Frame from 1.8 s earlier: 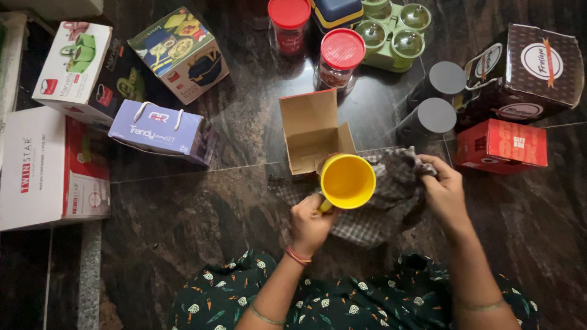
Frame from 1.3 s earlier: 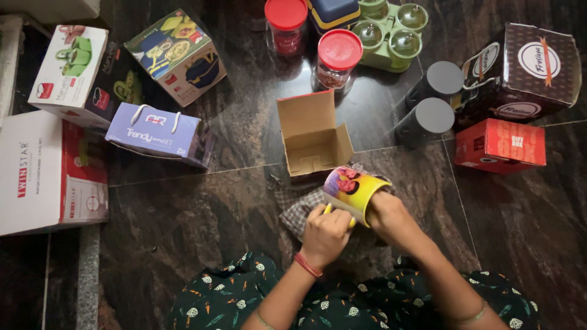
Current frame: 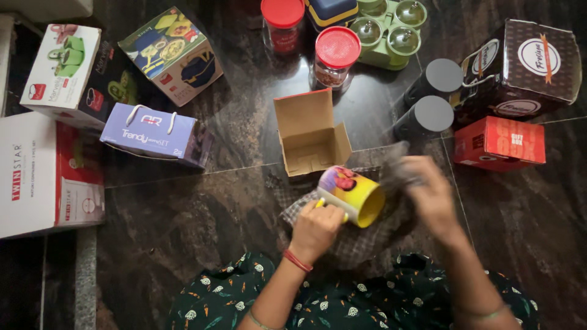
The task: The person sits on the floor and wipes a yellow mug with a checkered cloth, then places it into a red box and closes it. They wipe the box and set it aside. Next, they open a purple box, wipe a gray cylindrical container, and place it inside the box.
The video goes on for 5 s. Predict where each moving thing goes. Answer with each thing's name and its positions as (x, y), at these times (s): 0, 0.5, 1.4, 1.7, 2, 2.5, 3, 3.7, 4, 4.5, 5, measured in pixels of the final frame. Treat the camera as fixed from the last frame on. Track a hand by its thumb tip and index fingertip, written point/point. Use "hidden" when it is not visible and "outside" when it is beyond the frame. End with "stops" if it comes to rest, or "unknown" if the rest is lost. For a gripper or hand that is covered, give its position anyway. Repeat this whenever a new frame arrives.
yellow printed mug: (351, 195) (367, 193) (326, 186) (310, 189) (318, 165) (260, 152) (258, 159) (260, 167) (263, 169) (272, 166) (276, 166)
checkered cloth: (365, 225) (348, 233) stops
left hand: (341, 216)/(337, 219) (343, 221)/(335, 222) (349, 219)/(343, 210) (349, 219)/(344, 207) (338, 207)/(336, 199) (307, 186)/(282, 161) (303, 182)/(281, 161) stops
right hand: (408, 186)/(400, 173) (376, 178)/(369, 176) (340, 201)/(369, 156) (327, 192)/(366, 146) (344, 166)/(375, 122) (319, 157)/(312, 99) (316, 168)/(296, 115) (323, 173)/(296, 123) (314, 180)/(291, 133) (313, 179)/(290, 134) (316, 183)/(294, 136)

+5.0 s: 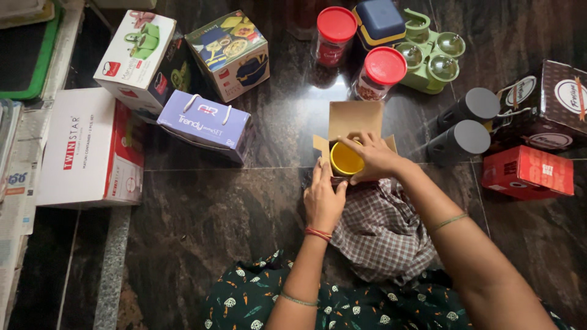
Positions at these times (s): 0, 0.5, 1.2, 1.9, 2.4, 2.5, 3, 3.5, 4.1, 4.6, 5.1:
yellow printed mug: (347, 159) (349, 157) (386, 159) (386, 159) (386, 159) (386, 159) (386, 159) hidden hidden hidden hidden
red gift box: (355, 159) (356, 159) (361, 163) (369, 163) (370, 166) (370, 166) (373, 164) (374, 166) (376, 166) (377, 165) (377, 158)
left hand: (345, 182)/(326, 160) (346, 183)/(327, 160) (350, 190)/(319, 163) (359, 200)/(348, 165) (357, 161)/(348, 159) (353, 158)/(342, 145) (351, 160)/(344, 142) (348, 158)/(343, 140) (354, 167)/(351, 145) (360, 167)/(355, 148) (365, 166)/(349, 147)
right hand: (355, 186)/(339, 138) (343, 174)/(342, 143) (392, 168)/(394, 158) (391, 179)/(396, 170) (388, 163)/(400, 144) (386, 158)/(397, 139) (417, 147)/(398, 144) (394, 189)/(396, 165) (396, 187)/(393, 175) (391, 184)/(392, 176) (408, 209)/(411, 185)

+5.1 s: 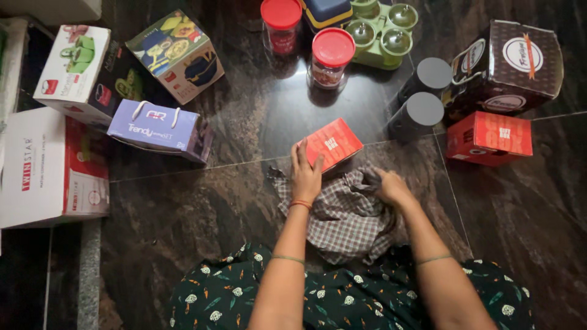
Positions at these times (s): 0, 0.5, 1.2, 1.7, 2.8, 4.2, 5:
checkered cloth: (349, 215) (337, 202) (336, 199) (337, 204) (330, 212) (368, 194) (335, 202)
red gift box: (331, 147) (321, 154) (323, 155) (324, 146) (327, 151) (317, 157) (321, 150)
left hand: (321, 156)/(303, 139) (328, 175)/(304, 142) (331, 180)/(302, 142) (330, 163)/(300, 139) (350, 165)/(331, 138) (335, 182)/(336, 145) (339, 166)/(324, 130)
right hand: (376, 192)/(377, 168) (334, 147)/(339, 129) (337, 137)/(332, 123) (362, 142)/(356, 143) (353, 159)/(356, 144) (411, 143)/(405, 136) (342, 143)/(332, 141)

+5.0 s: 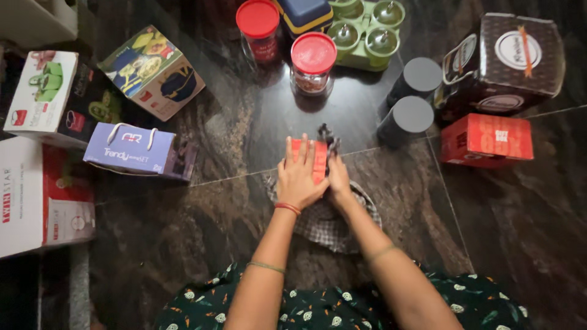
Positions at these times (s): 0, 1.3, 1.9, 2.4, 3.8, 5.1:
checkered cloth: (328, 213) (322, 237) (325, 229) (324, 236) (340, 229) (329, 235)
red gift box: (307, 162) (299, 177) (303, 170) (300, 173) (325, 181) (311, 175)
left hand: (328, 179)/(310, 141) (315, 199)/(315, 164) (331, 189)/(306, 146) (332, 183)/(305, 145) (322, 194)/(302, 187) (342, 196)/(322, 153)
right hand: (333, 152)/(323, 149) (332, 171)/(327, 159) (328, 155)/(321, 146) (336, 178)/(331, 174) (343, 147)/(343, 136) (344, 163)/(335, 153)

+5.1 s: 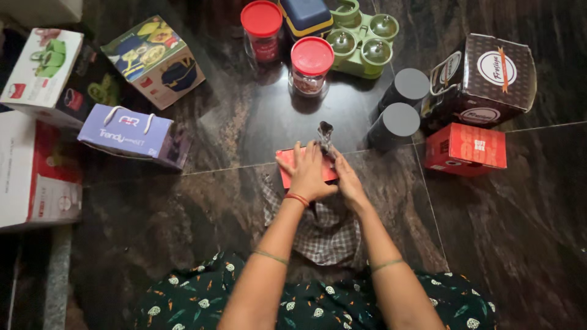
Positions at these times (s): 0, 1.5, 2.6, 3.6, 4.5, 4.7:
checkered cloth: (321, 225) (314, 222) (331, 232) (318, 215) stops
red gift box: (306, 167) (300, 158) (303, 157) (467, 160) (485, 134) (493, 135)
left hand: (335, 189)/(318, 147) (315, 158)/(299, 136) (332, 175)/(297, 144) (452, 180)/(443, 126) (461, 182)/(447, 130) (470, 188)/(459, 136)
right hand: (338, 158)/(330, 148) (322, 154)/(318, 147) (342, 193)/(342, 180) (478, 197)/(523, 143) (493, 155)/(534, 140) (509, 152)/(539, 143)

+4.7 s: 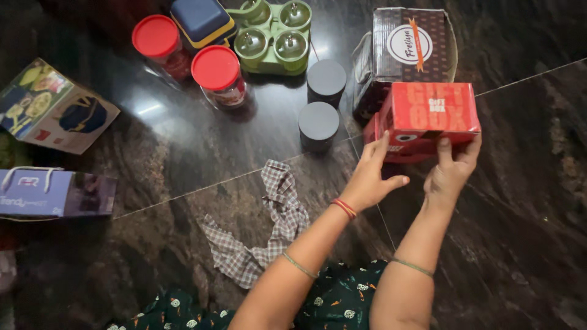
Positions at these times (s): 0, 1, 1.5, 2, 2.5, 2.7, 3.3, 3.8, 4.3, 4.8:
red gift box: (428, 117) (428, 118) (433, 112) (417, 108) stops
purple box with rope handles: (48, 193) (48, 193) (48, 193) (48, 193) (48, 193) (48, 193) (49, 197) (126, 198) (222, 193) (236, 193)
left hand: (407, 181)/(385, 129) (408, 178)/(385, 129) (395, 177)/(378, 138) (319, 183)/(302, 160) (202, 217)/(179, 202) (137, 217)/(117, 209) (79, 225)/(76, 217) (85, 226)/(85, 224) (204, 214)/(189, 200) (213, 220)/(207, 216)
right hand: (440, 135)/(469, 120) (452, 130)/(468, 118) (453, 125)/(495, 118) (307, 161)/(333, 132) (226, 237)/(223, 205) (184, 235)/(183, 207) (88, 216)/(70, 180) (167, 212)/(144, 173) (260, 214)/(266, 179) (281, 190)/(285, 190)

